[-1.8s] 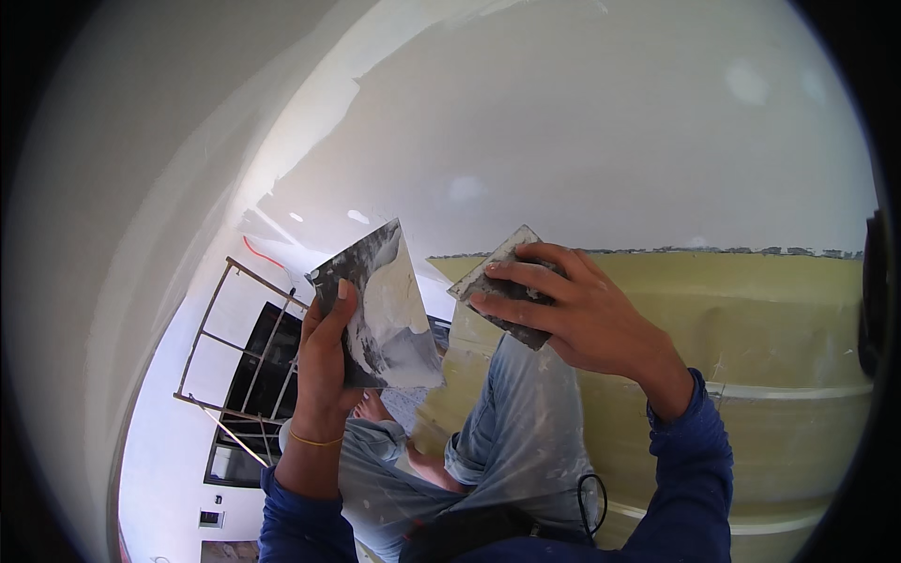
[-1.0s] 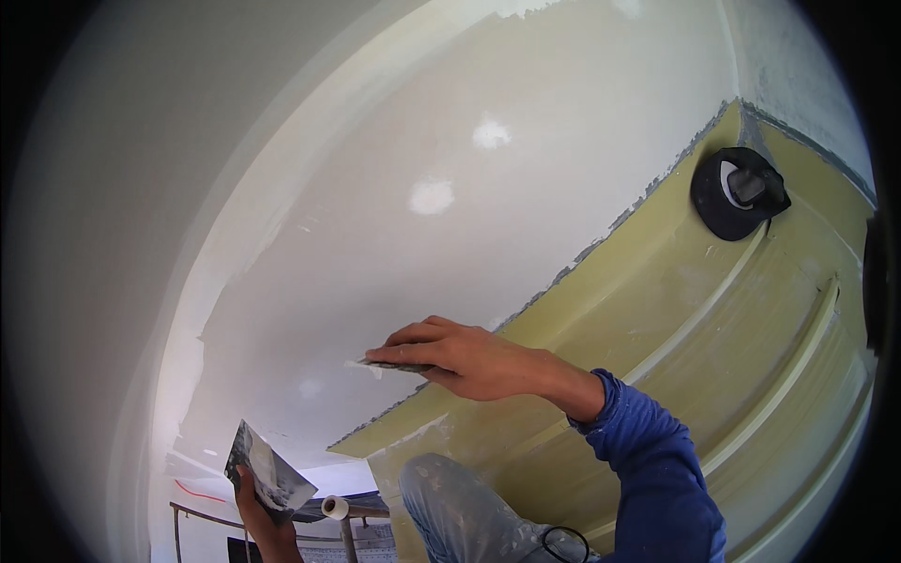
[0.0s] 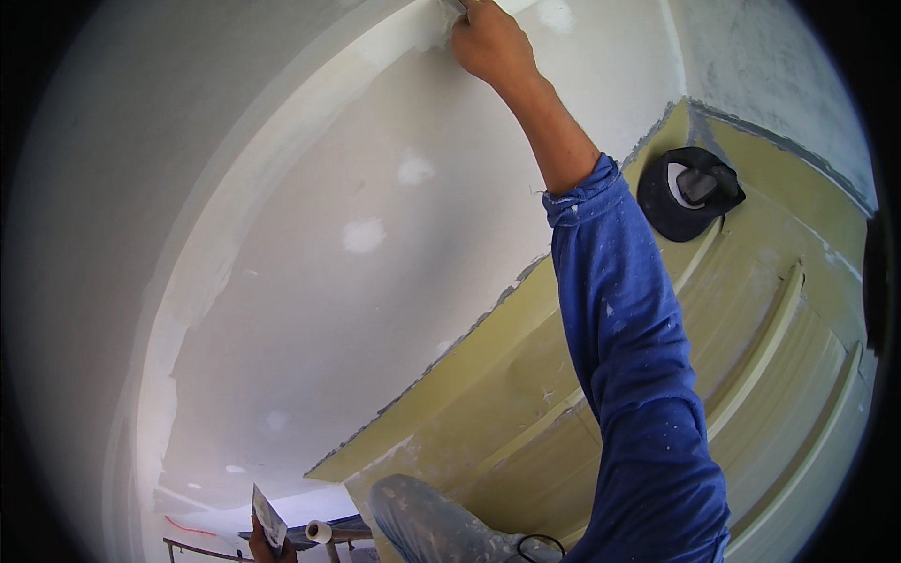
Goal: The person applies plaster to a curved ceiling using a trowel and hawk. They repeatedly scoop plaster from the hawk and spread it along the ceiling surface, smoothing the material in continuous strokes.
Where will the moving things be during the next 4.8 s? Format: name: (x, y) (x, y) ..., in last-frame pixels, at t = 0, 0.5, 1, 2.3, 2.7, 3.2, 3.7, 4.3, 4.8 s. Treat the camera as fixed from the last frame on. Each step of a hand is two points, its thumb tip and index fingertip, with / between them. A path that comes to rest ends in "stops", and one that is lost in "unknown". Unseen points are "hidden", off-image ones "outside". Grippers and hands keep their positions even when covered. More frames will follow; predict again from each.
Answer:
wide metal putty scraper: (268, 518) (268, 526) (266, 538) (280, 561) outside outside outside outside outside
metal putty scraper with black grip: (458, 7) (402, 29) (265, 162) (286, 512) (313, 543) (324, 529) (355, 543) (294, 521) outside
left hand: (276, 529)/(265, 516) (278, 536)/(263, 520) (262, 546)/(261, 531) (259, 561)/(269, 543) outside outside outside outside outside/(293, 561)
right hand: (464, 18)/(457, 2) (407, 48)/(415, 26) (256, 193)/(276, 141) (313, 529)/(274, 513) (334, 561)/(299, 547) (308, 506)/(306, 522) (345, 527)/(346, 533) (290, 508)/(288, 500) outside

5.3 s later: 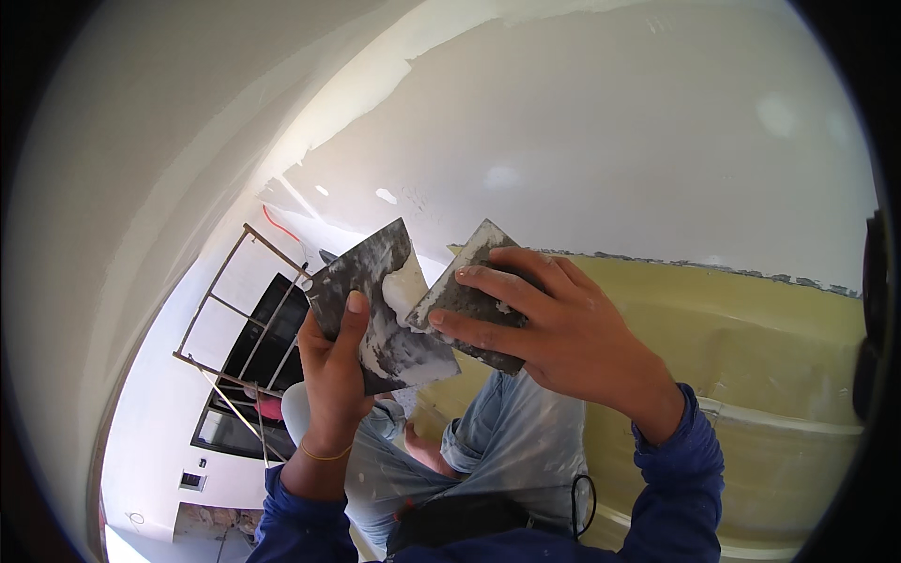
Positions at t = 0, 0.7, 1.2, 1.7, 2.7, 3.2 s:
wide metal putty scraper: (380, 310) (354, 275) (342, 274) (332, 281) (310, 299) (305, 311)
metal putty scraper with black grip: (476, 296) hidden hidden hidden hidden outside
left hand: (352, 298)/(360, 283) (339, 277)/(341, 251) (325, 272)/(335, 265) (317, 276)/(333, 264) (297, 289)/(312, 284) (291, 304)/(303, 297)

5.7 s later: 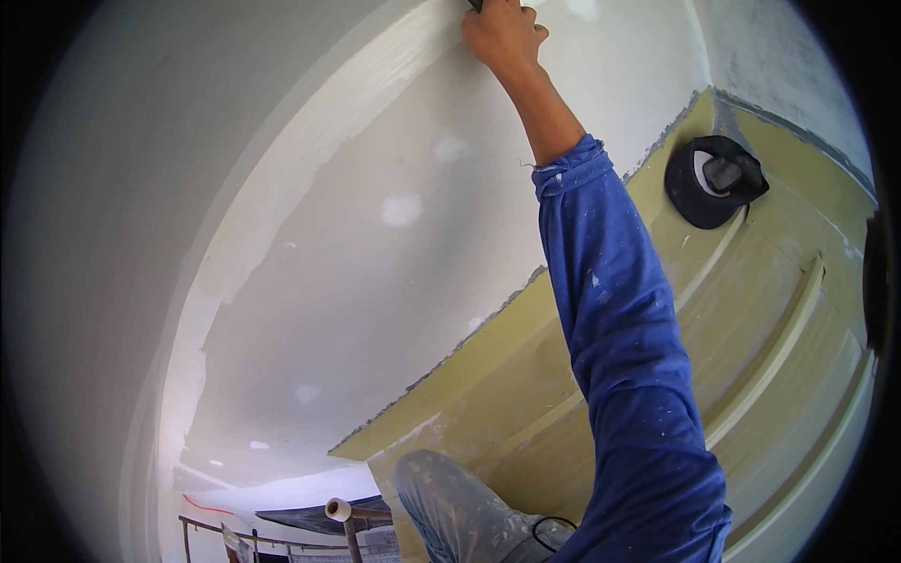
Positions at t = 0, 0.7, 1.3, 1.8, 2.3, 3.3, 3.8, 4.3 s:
wide metal putty scraper: (235, 543) (241, 545) (242, 539) (243, 548) (246, 560) (255, 562) (249, 540) (249, 542)
metal putty scraper with black grip: (476, 4) (293, 200) outside outside (360, 75) (222, 341) (476, 62) outside
left hand: outside/(235, 549) (255, 562)/(238, 548) (258, 561)/(241, 546) (246, 560)/(240, 551) outside/(243, 558) outside (248, 552)/(255, 544) (241, 550)/(250, 545)
right hand: (483, 11)/outside (291, 214)/(283, 168) (490, 23)/outside (484, 6)/outside (355, 103)/(374, 61) (227, 355)/(208, 326) (477, 78)/(471, 51) outside

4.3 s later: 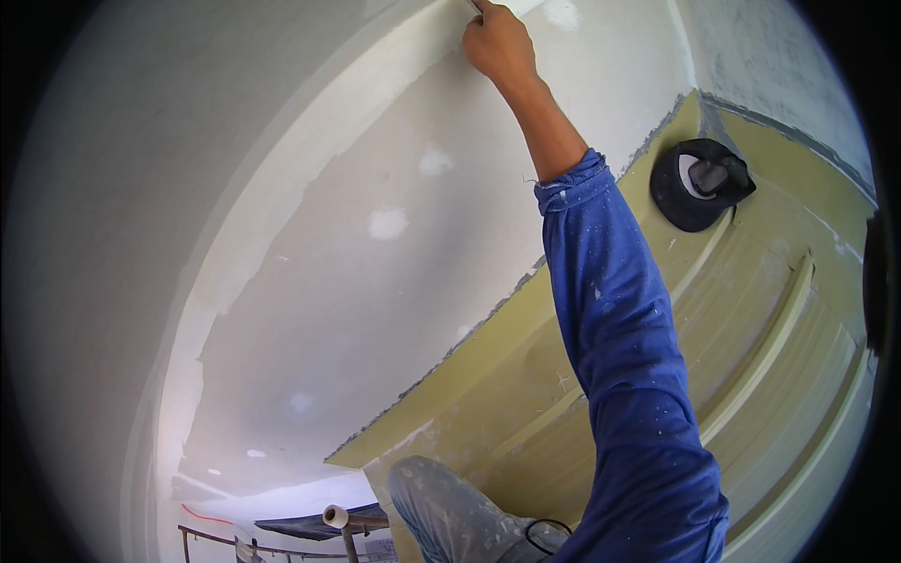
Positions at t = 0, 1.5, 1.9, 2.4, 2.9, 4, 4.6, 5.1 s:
wide metal putty scraper: (248, 552) outside outside (263, 516) (244, 531) outside (274, 547) (256, 562)
metal putty scraper with black grip: (474, 7) (214, 293) (212, 347) (291, 485) (509, 36) (242, 359) (304, 489) (430, 118)
left hand: (240, 560)/(250, 555) outside outside/(250, 561) (256, 525)/(263, 513) (258, 546)/(242, 529) outside (264, 551)/(270, 544) outside/(252, 559)
right hand: (479, 18)/(473, 0) (210, 313)/(210, 272) (210, 365)/(199, 338) (319, 502)/(282, 511) (510, 59)/(511, 26) (242, 378)/(229, 352) (328, 506)/(292, 506) (440, 149)/(432, 108)

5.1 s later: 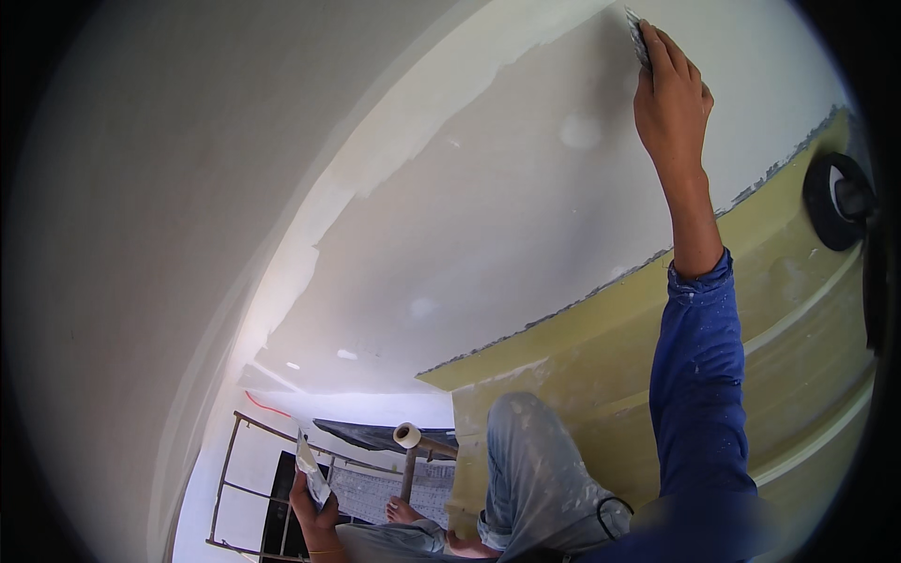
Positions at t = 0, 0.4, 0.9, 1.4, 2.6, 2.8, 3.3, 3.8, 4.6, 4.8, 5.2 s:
wide metal putty scraper: (311, 469) (311, 474) (312, 481) (333, 477) (529, 316) (612, 287) (618, 310) (670, 258) (706, 342) (674, 359) (676, 265)
metal putty scraper with black grip: (638, 38) (546, 41) (396, 195) (397, 294) (772, 324) (786, 323) (867, 306) (871, 319) hidden (843, 310) (760, 248)
left hand: (300, 472)/(308, 465) (301, 478)/(308, 475) (301, 484)/(309, 482) (321, 475)/(330, 472) (512, 304)/(528, 305) (595, 273)/(615, 267) (606, 291)/(623, 274) (658, 234)/(670, 213) (690, 332)/(701, 311) (653, 328)/(648, 322) (662, 236)/(650, 237)
right hand: (645, 72)/(641, 29) (554, 66)/(555, 26) (390, 209)/(392, 167) (403, 316)/(372, 292) (773, 353)/(770, 317) (788, 340)/(789, 309) unknown

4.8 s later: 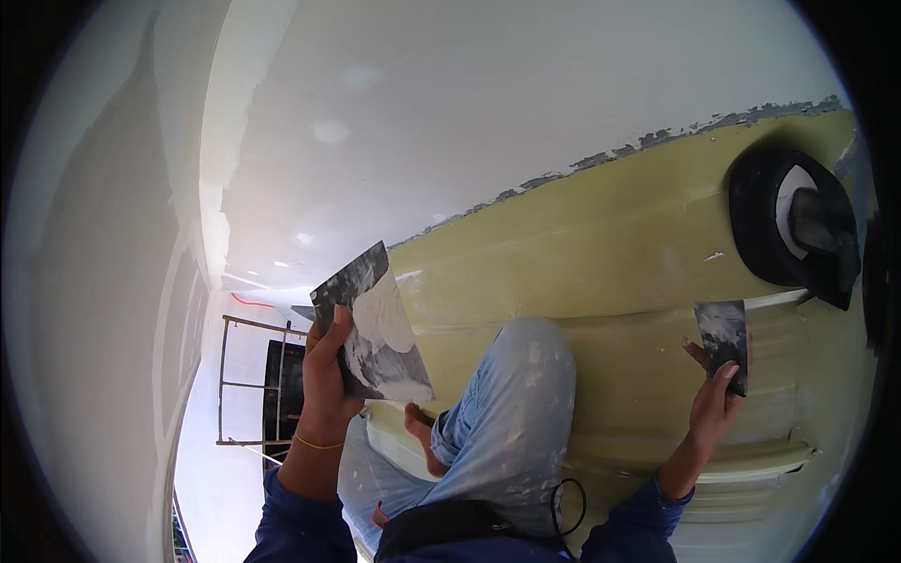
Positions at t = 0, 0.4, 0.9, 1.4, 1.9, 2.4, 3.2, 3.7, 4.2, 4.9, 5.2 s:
wide metal putty scraper: (370, 327) (342, 265) (334, 159) (377, 225) (347, 258) (346, 268) (326, 301) (316, 250) (314, 252) (332, 252) (329, 237)
metal putty scraper with black grip: (722, 343) (452, 259) (498, 235) hidden hidden hidden outside (314, 203) (394, 237) (375, 275) (462, 220)
left hand: (335, 305)/(358, 291) (314, 249)/(330, 237) (298, 152)/(314, 134) (352, 206)/(363, 197) (327, 247)/(335, 238) (325, 258)/(335, 254) (308, 291)/(315, 284) (286, 221)/(317, 203) (281, 239)/(299, 228) (292, 233)/(329, 220) (286, 220)/(313, 201)
right hand: (733, 365)/(729, 334) (498, 302)/(411, 281) (518, 258)/(455, 228) unknown

